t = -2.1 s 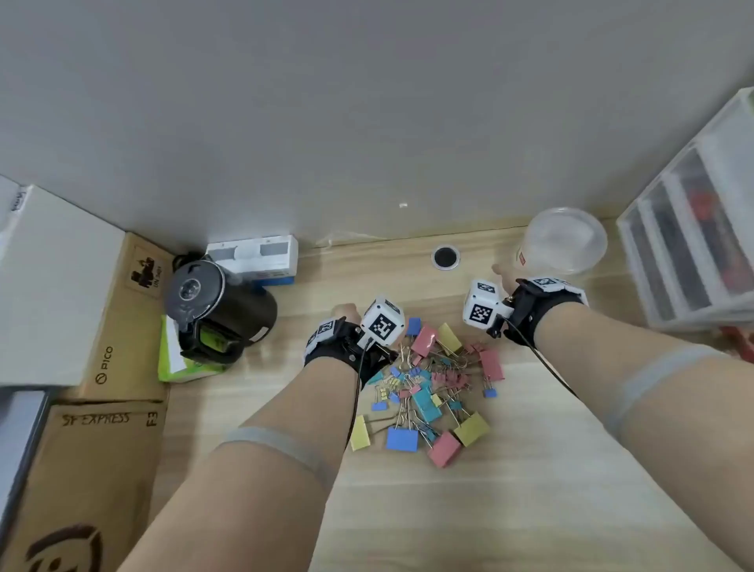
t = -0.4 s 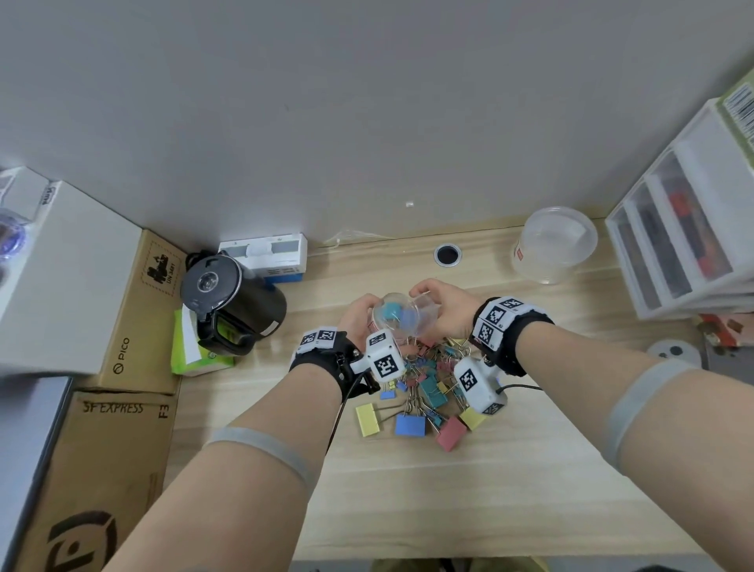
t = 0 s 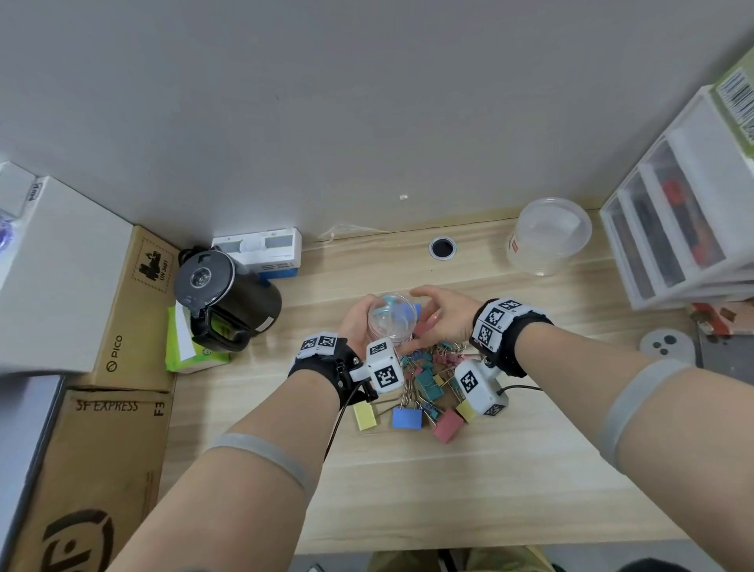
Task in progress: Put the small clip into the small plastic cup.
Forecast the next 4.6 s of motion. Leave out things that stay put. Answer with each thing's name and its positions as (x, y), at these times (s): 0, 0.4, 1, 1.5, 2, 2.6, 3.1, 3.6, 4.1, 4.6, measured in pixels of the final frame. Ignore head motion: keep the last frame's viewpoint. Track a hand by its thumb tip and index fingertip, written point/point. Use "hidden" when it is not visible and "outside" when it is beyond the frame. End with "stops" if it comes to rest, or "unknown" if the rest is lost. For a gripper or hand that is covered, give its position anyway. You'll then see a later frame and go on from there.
small clear plastic cup: (392, 318) (381, 334) (378, 357) (379, 357) (379, 359) (380, 362) stops
left hand: (388, 303)/(411, 314) (380, 319)/(393, 329) (375, 341)/(392, 348) (377, 343)/(394, 350) (376, 345)/(398, 353) (377, 346)/(395, 348) (378, 348)/(395, 349) (379, 349)/(398, 353) (377, 352)/(396, 360) (385, 346)/(396, 358)
right hand: (412, 347)/(411, 296) (435, 362)/(445, 340) (438, 363)/(433, 341) (419, 366)/(421, 342) (406, 374)/(419, 342) (419, 369)/(412, 353) (421, 370)/(411, 356) (424, 367)/(412, 353) (410, 355)/(417, 346) (394, 373)/(386, 356)

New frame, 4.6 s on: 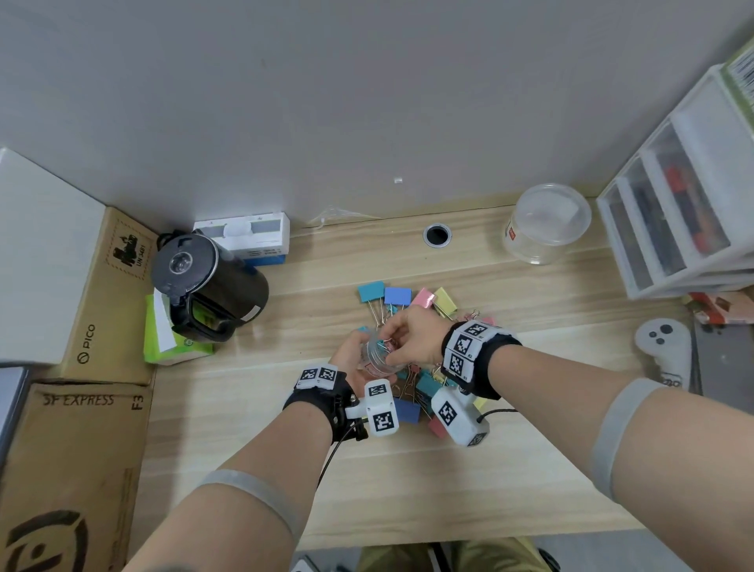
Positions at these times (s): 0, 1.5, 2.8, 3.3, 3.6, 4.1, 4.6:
small clear plastic cup: (377, 355) (372, 354) (345, 368) (344, 367) (344, 368) (351, 369) (354, 365)
left hand: (378, 336)/(389, 348) (361, 338)/(384, 352) (337, 358)/(360, 369) (337, 357)/(360, 372) (338, 357)/(362, 371) (341, 359)/(361, 369) (345, 345)/(367, 358)
right hand: (388, 364)/(380, 346) (393, 334)/(393, 328) (400, 349)/(404, 359) (386, 380)/(388, 340) (393, 366)/(378, 342) (396, 362)/(391, 358) (364, 359)/(359, 350)

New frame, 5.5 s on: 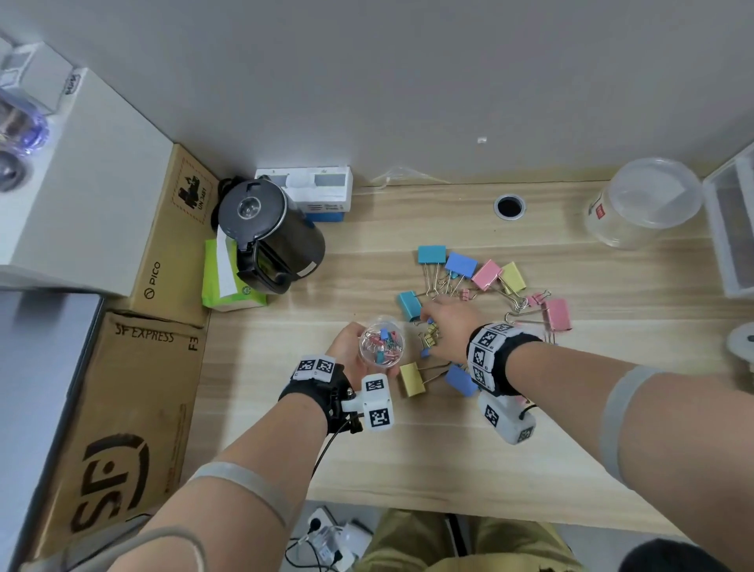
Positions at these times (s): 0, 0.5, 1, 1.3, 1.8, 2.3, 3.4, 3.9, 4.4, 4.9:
small clear plastic cup: (382, 343) (384, 348) (384, 347) (389, 346) (392, 339) (412, 342) (398, 347) (398, 340) (398, 334) (397, 333)
small teal binder clip: hidden hidden hidden hidden hidden hidden (459, 358) (464, 350) (474, 327) hidden
left hand: (374, 334)/(394, 344) (378, 337)/(400, 347) (378, 336)/(399, 347) (381, 334)/(402, 343) (384, 326)/(406, 340) (404, 327)/(425, 338) (388, 338)/(410, 350) (387, 331)/(411, 343) (386, 326)/(408, 335) (388, 326)/(410, 336)
right hand: (426, 353)/(425, 320) (424, 351)/(424, 329) (424, 353)/(424, 335) (430, 349)/(426, 340) (414, 335)/(414, 322) (428, 329)/(412, 311) (470, 355)/(457, 351) (471, 353)/(463, 346) (474, 330)/(466, 315) (456, 322)/(469, 316)

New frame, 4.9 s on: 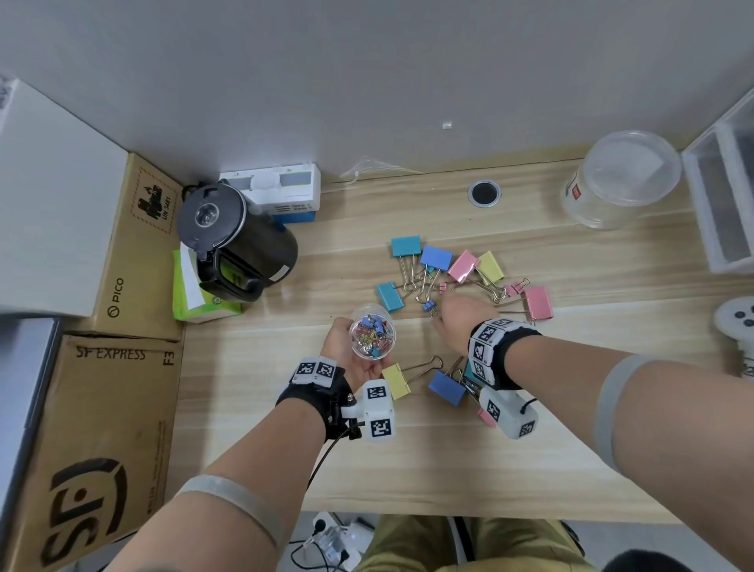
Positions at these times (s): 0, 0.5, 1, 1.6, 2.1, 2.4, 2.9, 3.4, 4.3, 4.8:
small clear plastic cup: (372, 334) (363, 335) (366, 333) (389, 332) (383, 343) (370, 343) (381, 329) (367, 331) (364, 321) (377, 319)
small blue binder clip: (429, 305) (423, 304) (420, 306) (395, 331) hidden hidden hidden hidden hidden hidden
left hand: (363, 327)/(386, 336) (351, 328)/(376, 337) (352, 326)/(378, 335) (386, 324)/(403, 327) (370, 335)/(395, 346) (357, 336)/(381, 343) (367, 315)/(395, 327) (356, 323)/(381, 329) (353, 313)/(378, 323) (362, 311)/(388, 322)
right hand: (435, 317)/(449, 310) (426, 309)/(437, 306) (420, 309)/(428, 308) (388, 338)/(395, 329) (456, 295)/(445, 286) (458, 298)/(446, 300) (373, 317)/(381, 326) (431, 250)/(421, 241) (439, 253)/(432, 254) (391, 291)/(388, 286)

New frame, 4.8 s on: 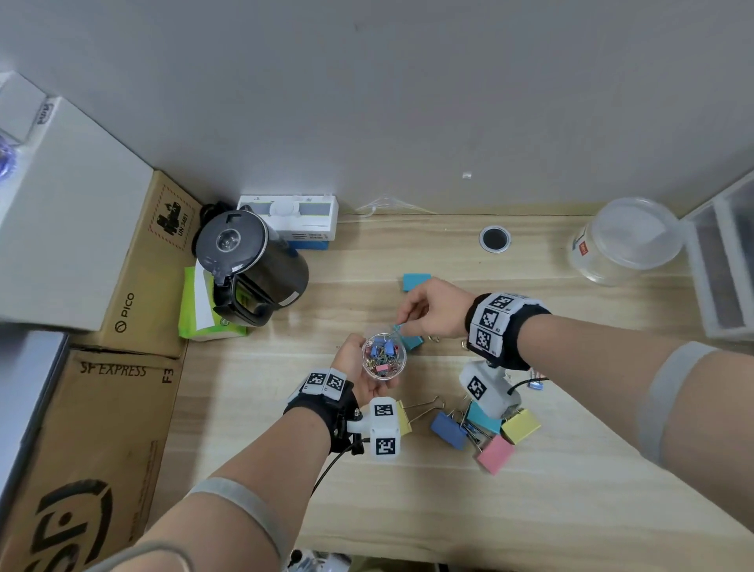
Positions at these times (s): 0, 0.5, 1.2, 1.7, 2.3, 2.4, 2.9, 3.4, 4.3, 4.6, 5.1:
small clear plastic cup: (384, 355) (408, 371) (421, 385) (421, 378) (426, 380) (425, 381) (430, 382) (437, 382) (445, 394) (442, 394) (425, 391)
left hand: (370, 345)/(395, 359) (398, 362)/(423, 373) (417, 375)/(439, 389) (413, 368)/(437, 384) (417, 369)/(440, 386) (417, 370)/(440, 387) (421, 370)/(445, 388) (427, 365)/(453, 385) (435, 382)/(461, 401) (431, 382)/(458, 403) (416, 381)/(441, 400)
right hand: (403, 331)/(401, 326) (499, 324)/(491, 324) (519, 328)/(520, 324) (514, 336)/(517, 331) (531, 340)/(524, 331) (526, 342)/(527, 333) (513, 344)/(513, 337) (451, 389)/(446, 374) (526, 403)/(525, 392) (521, 402)/(527, 382) (486, 385)/(501, 364)

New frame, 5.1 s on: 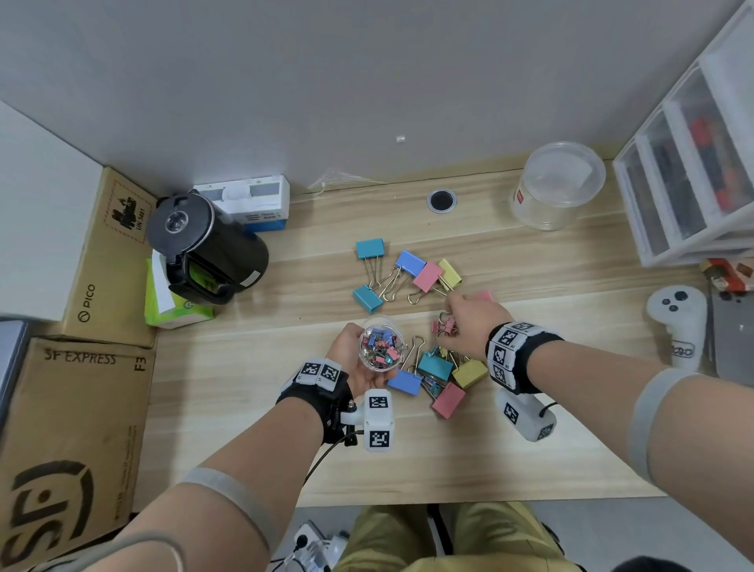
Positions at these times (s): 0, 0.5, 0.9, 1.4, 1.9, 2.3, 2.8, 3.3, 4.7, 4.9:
large teal binder clip: (435, 366) (435, 366) (435, 366) (435, 366) (435, 366) (435, 366) (435, 366) (435, 366) (420, 338) (437, 336)
large yellow binder clip: (469, 373) (469, 373) (469, 373) (469, 373) (469, 373) (469, 373) (469, 373) (484, 364) hidden hidden
bunch of small pink binder clips: (445, 326) (437, 326) (438, 325) (404, 310) (378, 341) hidden hidden hidden hidden hidden
left hand: (371, 337)/(396, 352) (369, 336)/(394, 348) (361, 339)/(386, 351) (364, 337)/(387, 348) (369, 325)/(396, 333) (386, 320)/(411, 335) (378, 334)/(407, 346) (367, 339)/(391, 349) (356, 338)/(382, 348) (358, 331)/(385, 341)
right hand: (439, 334)/(452, 314) (447, 312)/(458, 313) (430, 324)/(440, 316) (388, 322)/(398, 317) (383, 346)/(373, 327) (418, 303)/(388, 298) (465, 353)/(462, 343) (470, 335)/(460, 331) (413, 347)/(433, 332) (430, 344)/(448, 331)

